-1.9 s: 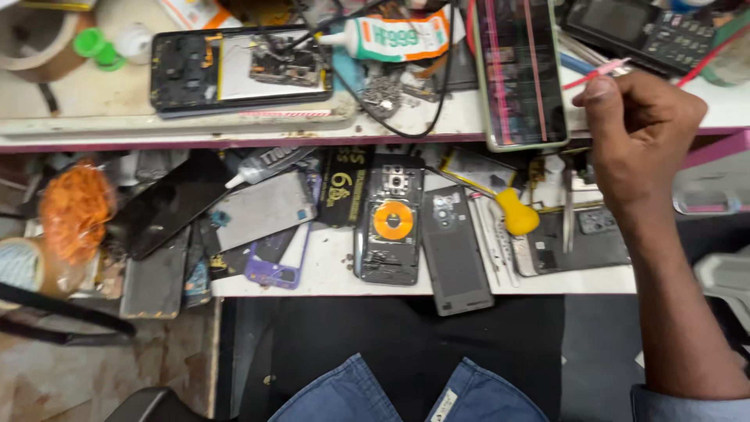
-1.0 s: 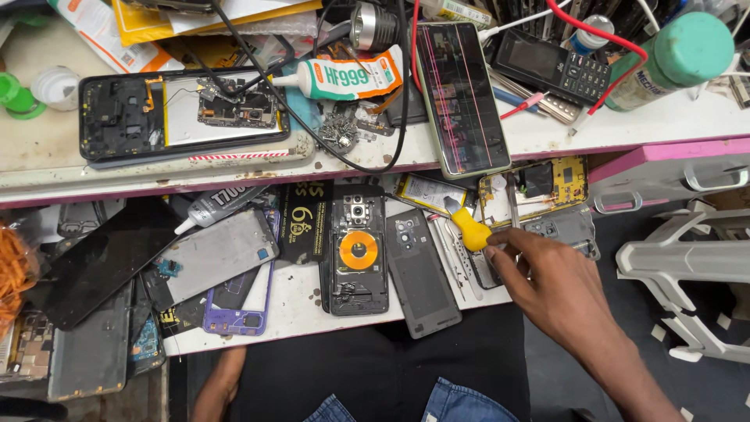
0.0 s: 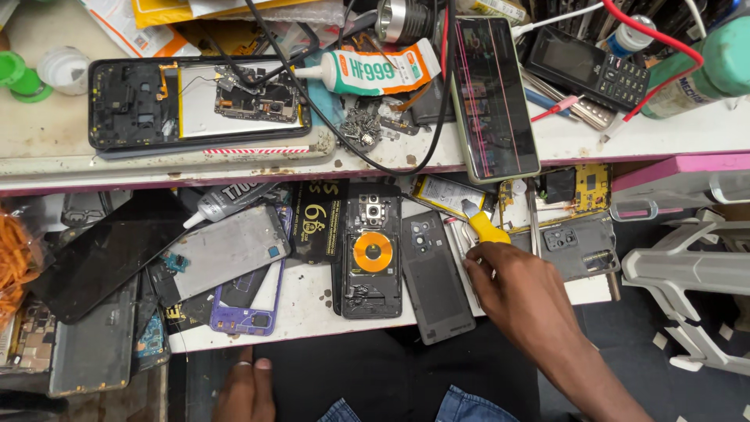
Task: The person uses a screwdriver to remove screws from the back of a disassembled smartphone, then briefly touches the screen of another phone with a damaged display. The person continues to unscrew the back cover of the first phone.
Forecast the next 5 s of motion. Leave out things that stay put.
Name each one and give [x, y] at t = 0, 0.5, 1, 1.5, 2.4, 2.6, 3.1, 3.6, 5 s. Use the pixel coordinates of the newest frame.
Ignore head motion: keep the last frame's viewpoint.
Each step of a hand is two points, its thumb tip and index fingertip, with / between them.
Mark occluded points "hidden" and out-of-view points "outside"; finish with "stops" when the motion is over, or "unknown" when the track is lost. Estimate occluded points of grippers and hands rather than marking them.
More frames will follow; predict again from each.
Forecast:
dark grey phone back cover: [436, 277] [436, 277] [442, 274] [463, 296] [492, 343] [505, 352] [494, 382] outside outside
metal tweezers: [533, 220] [533, 220] [533, 220] [553, 211] [566, 344] [566, 350] [566, 366] hidden [599, 411]
left hand: [264, 365]/[246, 351] [407, 376]/[396, 365] [430, 336]/[430, 352] [447, 352]/[449, 370] [451, 390]/[458, 407] [448, 415]/[450, 388] [265, 413]/outside outside/[454, 365] outside/[444, 362]
right hand: [472, 264]/[475, 257] [512, 259]/[521, 255] [554, 242]/[569, 246] [562, 234]/[573, 239] [543, 334]/[529, 331] [516, 355]/[523, 368] [524, 352]/[528, 380] [515, 383]/[535, 398] [532, 370]/[516, 368]

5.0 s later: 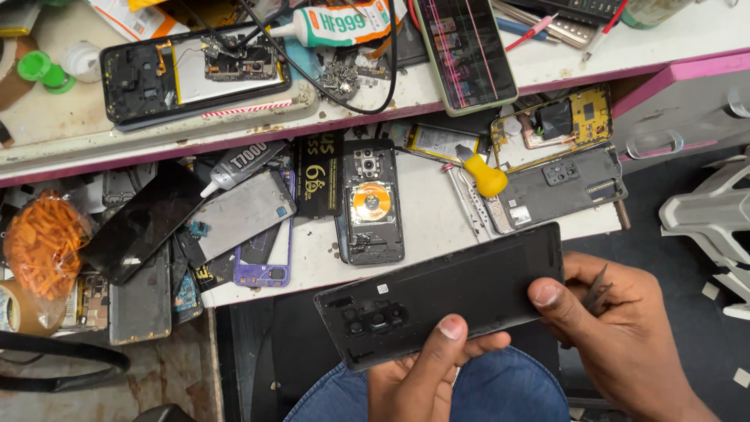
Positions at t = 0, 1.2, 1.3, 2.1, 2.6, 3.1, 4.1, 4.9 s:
dark grey phone back cover: [443, 295] [460, 276] [463, 272] [418, 291] [370, 298] [371, 303] [390, 325] [382, 319]
metal tweezers: [594, 293] [604, 278] [606, 274] [551, 276] [487, 303] [470, 311] [486, 328] [480, 323]
left hand: [459, 323]/[449, 279] [470, 350]/[478, 319] [471, 345]/[481, 329] [423, 296]/[437, 282] [397, 295]/[393, 273] [399, 302]/[395, 279] [430, 314]/[436, 297] [428, 317]/[434, 296]
right hand: [540, 284]/[528, 288] [558, 263]/[551, 294] [561, 260]/[560, 294] [544, 258]/[520, 257] [518, 326]/[487, 281] [484, 337]/[469, 294] [478, 337]/[481, 313] [484, 337]/[479, 314]

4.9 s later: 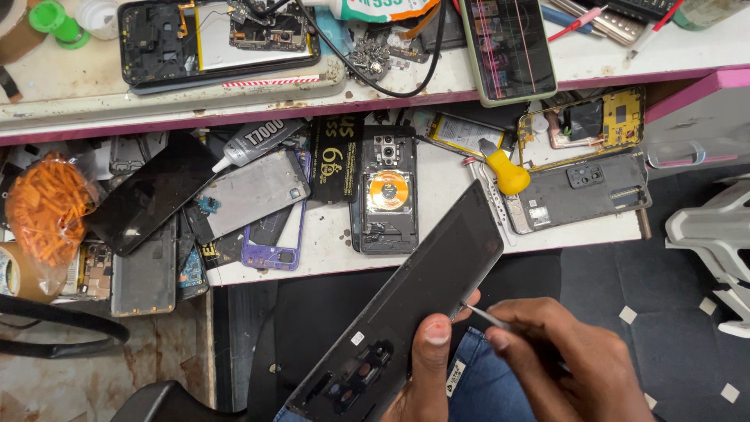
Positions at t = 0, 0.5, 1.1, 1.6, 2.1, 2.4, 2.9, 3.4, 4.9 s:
dark grey phone back cover: [398, 311] [403, 303] [406, 288] [406, 290] [408, 290] [408, 289] hidden hidden [411, 280]
metal tweezers: [497, 322] [474, 329] [485, 299] [480, 301] [491, 299] [493, 307] [488, 308] [487, 312] [484, 315]
left hand: [450, 312]/[452, 291] [442, 313]/[439, 277] [418, 303]/[422, 266] [424, 304]/[422, 265] [433, 309]/[429, 267] [432, 306]/[428, 265] unknown
right hand: [500, 337]/[496, 313] [490, 343]/[482, 327] [515, 321]/[505, 296] [496, 327]/[495, 302] [508, 317]/[506, 299] [500, 328]/[503, 303] [502, 327]/[497, 312] [512, 324]/[502, 314] [504, 328]/[497, 307]

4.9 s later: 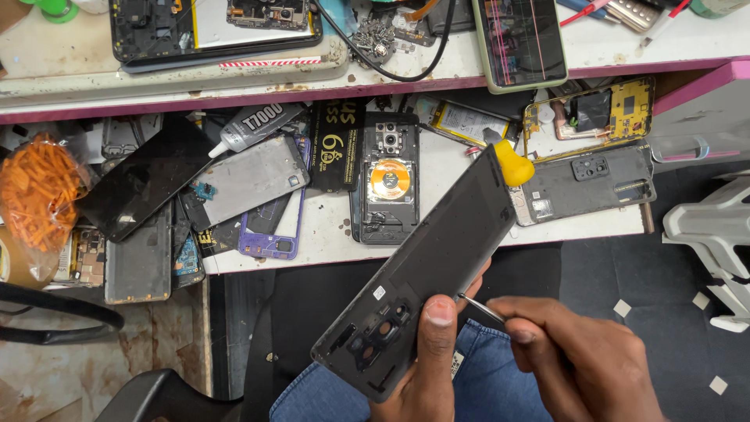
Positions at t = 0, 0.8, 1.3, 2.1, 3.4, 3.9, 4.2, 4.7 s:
dark grey phone back cover: [416, 274] [417, 269] [415, 268] [414, 267] [413, 263] [416, 263] [412, 260] [432, 239]
metal tweezers: [487, 312] [488, 310] [487, 311] [484, 315] [487, 320] [493, 328] [480, 319] [492, 312]
left hand: [441, 297]/[438, 250] [437, 291]/[437, 243] [434, 291]/[438, 243] [432, 293]/[440, 240] [431, 291]/[448, 240] [432, 292]/[453, 241] [428, 288]/[445, 239] [419, 334]/[441, 246]
right hand: [508, 325]/[502, 303] [499, 329]/[497, 310] [502, 330]/[503, 316] [509, 328]/[503, 308] [496, 337]/[500, 318] [493, 342]/[496, 321] [497, 331]/[493, 318] [499, 327]/[497, 305]

